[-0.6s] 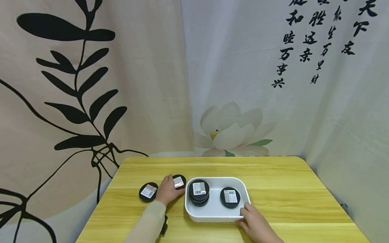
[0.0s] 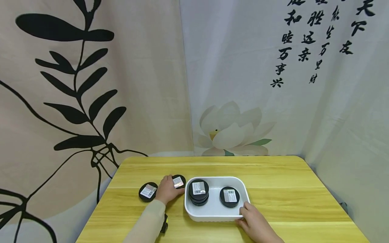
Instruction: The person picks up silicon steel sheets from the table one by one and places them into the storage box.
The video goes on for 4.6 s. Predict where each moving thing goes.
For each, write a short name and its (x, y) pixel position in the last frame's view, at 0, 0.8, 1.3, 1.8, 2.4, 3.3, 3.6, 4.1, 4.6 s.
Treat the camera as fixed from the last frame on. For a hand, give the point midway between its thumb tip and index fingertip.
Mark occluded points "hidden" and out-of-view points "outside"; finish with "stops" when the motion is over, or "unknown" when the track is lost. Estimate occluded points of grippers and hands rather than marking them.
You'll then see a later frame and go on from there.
black round disc with barcode label: (177, 182) (177, 180) (176, 178) (177, 176) (180, 175) (188, 175) (191, 174) (196, 175) (201, 176)
left hand: (175, 183) (174, 180) (174, 178) (173, 176) (177, 175) (185, 175) (188, 175) (194, 175) (199, 176)

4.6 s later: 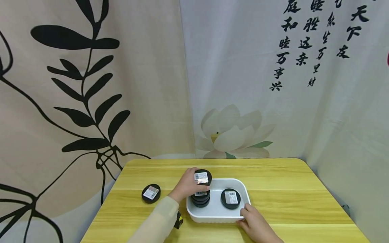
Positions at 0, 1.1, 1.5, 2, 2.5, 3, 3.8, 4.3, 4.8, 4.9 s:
black round disc with barcode label: (202, 178) (212, 181) (215, 184) (220, 186) (223, 187) (226, 188) (229, 190) (231, 192) stops
left hand: (200, 177) (210, 181) (213, 186) (218, 188) (220, 189) (224, 190) (227, 192) (228, 194) stops

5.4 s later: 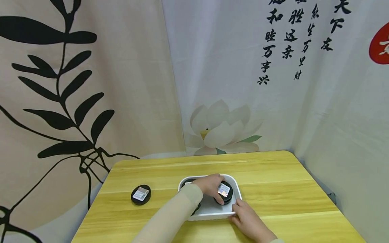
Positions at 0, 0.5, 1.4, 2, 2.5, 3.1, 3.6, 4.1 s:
left hand: (221, 193) (220, 194) (219, 194) (219, 193) (218, 191) (216, 188) (213, 186) (209, 186)

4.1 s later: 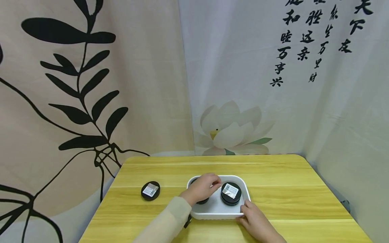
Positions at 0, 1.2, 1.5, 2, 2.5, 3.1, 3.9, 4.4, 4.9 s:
left hand: (218, 185) (205, 185) (202, 184) (198, 185) (194, 187) (191, 190) (183, 191) (179, 191) (175, 191)

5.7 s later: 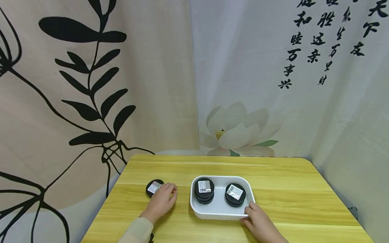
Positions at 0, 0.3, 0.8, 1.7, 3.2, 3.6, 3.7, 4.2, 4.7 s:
left hand: (173, 192) (170, 192) (166, 192) (160, 191) (153, 188) stops

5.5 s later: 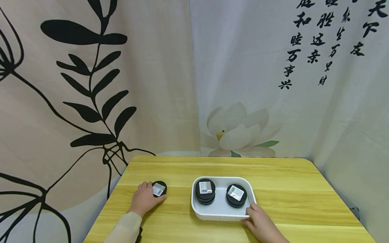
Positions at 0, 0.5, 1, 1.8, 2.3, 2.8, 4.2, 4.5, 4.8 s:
black round disc with barcode label: (158, 189) (160, 187) (164, 183) (171, 179) (175, 177) (180, 176) (195, 176) (198, 177) (200, 177)
left hand: (155, 190) (157, 187) (161, 183) (168, 179) (172, 177) (177, 175) (192, 176) (195, 176) (198, 177)

